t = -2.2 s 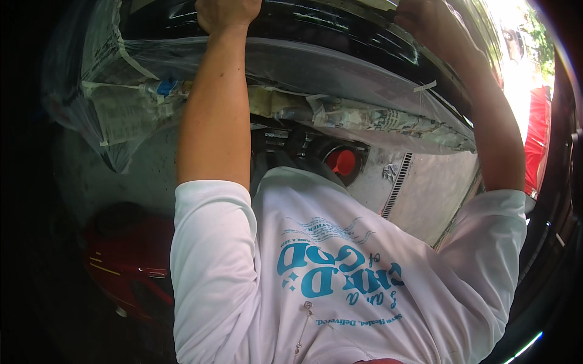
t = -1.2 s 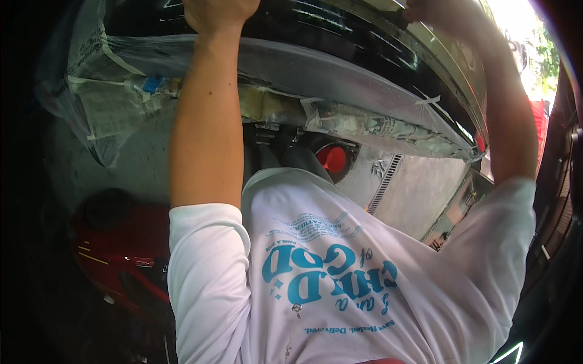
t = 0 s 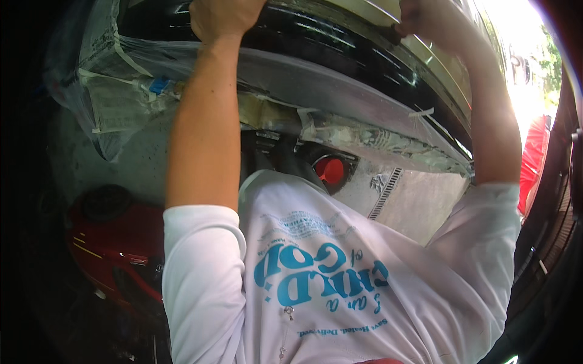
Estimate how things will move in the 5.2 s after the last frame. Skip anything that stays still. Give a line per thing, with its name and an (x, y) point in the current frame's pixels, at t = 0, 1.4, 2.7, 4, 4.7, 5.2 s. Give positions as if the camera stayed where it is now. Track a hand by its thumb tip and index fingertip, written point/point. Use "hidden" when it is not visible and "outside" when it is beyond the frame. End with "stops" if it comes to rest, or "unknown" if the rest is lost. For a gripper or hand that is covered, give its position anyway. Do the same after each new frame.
right hand: (402, 26)/(415, 24) (407, 61)/(411, 44) (386, 50)/(396, 39) (386, 51)/(397, 40) (387, 51)/(399, 42) (383, 51)/(395, 39)

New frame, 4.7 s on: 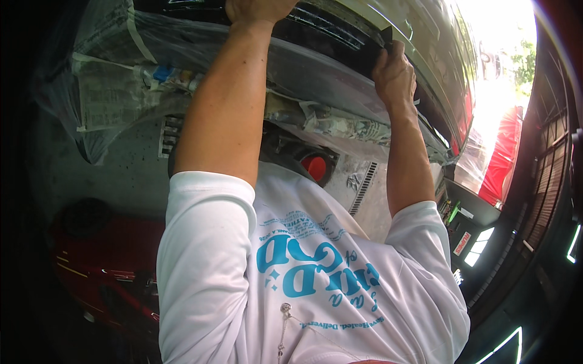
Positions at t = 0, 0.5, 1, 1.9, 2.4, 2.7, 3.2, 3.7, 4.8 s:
metal scraper with yellow-black handle: (387, 39) (383, 38) (382, 36) (386, 34) (383, 36) (391, 44) (386, 37) (389, 40) (424, 125)
left hand: outside outside outside outside outside outside outside outside (357, 41)/(352, 38)
right hand: (383, 51)/(392, 44) (380, 51)/(389, 41) (378, 49)/(387, 41) (381, 48)/(391, 42) (380, 48)/(389, 42) (386, 55)/(394, 50) (380, 51)/(389, 47) (386, 54)/(395, 48) (415, 142)/(435, 128)

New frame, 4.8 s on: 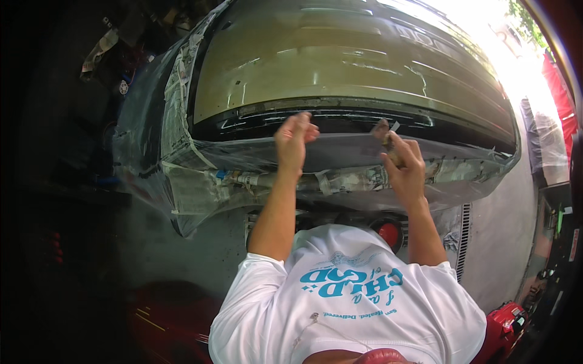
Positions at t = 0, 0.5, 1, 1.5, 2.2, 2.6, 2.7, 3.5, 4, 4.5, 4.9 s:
metal scraper with yellow-black handle: (385, 136) (337, 172) (326, 196) (303, 199) (322, 223) (327, 215) (327, 216) (295, 216) (341, 127) (337, 98) (331, 93)
left hand: (295, 114)/(300, 112) (331, 152)/(330, 156) (203, 258)/(206, 259) (245, 274)/(236, 275) (276, 235)/(266, 237) (295, 232)/(292, 237) (282, 232)/(282, 239) (270, 253)/(269, 252) (252, 231)/(252, 232) (241, 100)/(237, 102) (245, 104)/(241, 109)
right hand: (389, 155)/(396, 132) (357, 181)/(345, 169) (336, 207)/(324, 188) (306, 209)/(297, 194) (319, 227)/(319, 221) (326, 220)/(328, 215) (327, 222)/(328, 218) (296, 221)/(293, 212) (340, 138)/(338, 120) (344, 102)/(346, 95) (335, 95)/(339, 92)

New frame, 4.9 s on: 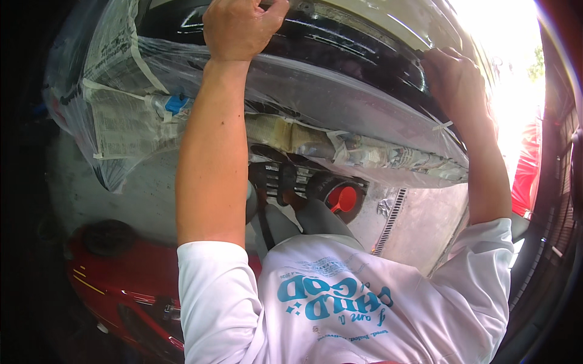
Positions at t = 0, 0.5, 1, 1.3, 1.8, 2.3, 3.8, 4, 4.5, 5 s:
left hand: outside/(269, 0) outside/(267, 1) outside/(275, 6) (296, 1)/(276, 10) outside/(270, 8) outside/(272, 5) outside/(271, 6) outside/(272, 7) outside/(271, 5) outside/(269, 4)
right hand: (428, 62)/(432, 61) (429, 42)/(431, 42) (435, 64)/(438, 59) (433, 56)/(436, 53) (432, 58)/(437, 54) (422, 40)/(431, 36) (429, 52)/(437, 51) (424, 49)/(433, 45) (439, 71)/(441, 61) (431, 74)/(435, 62)

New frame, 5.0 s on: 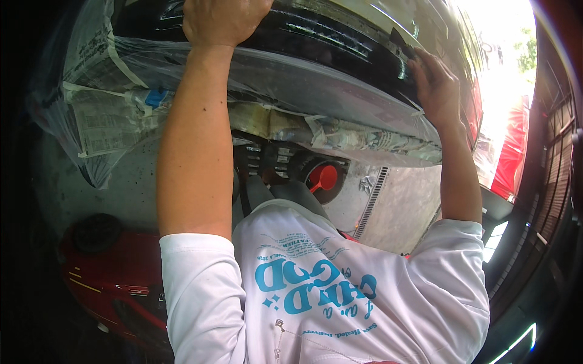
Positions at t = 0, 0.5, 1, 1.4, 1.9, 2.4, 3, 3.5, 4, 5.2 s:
metal scraper with yellow-black handle: (404, 46) (400, 46) (400, 44) (390, 31) (394, 36) (394, 38) (420, 43) (390, 31) (396, 39) (402, 37)
right hand: (412, 62)/(417, 50) (405, 64)/(409, 50) (403, 63)/(409, 48) (394, 47)/(398, 30) (399, 54)/(405, 40) (398, 55)/(404, 43) (415, 58)/(415, 55) (390, 45)/(396, 34) (388, 46)/(397, 36) (391, 37)/(398, 36)

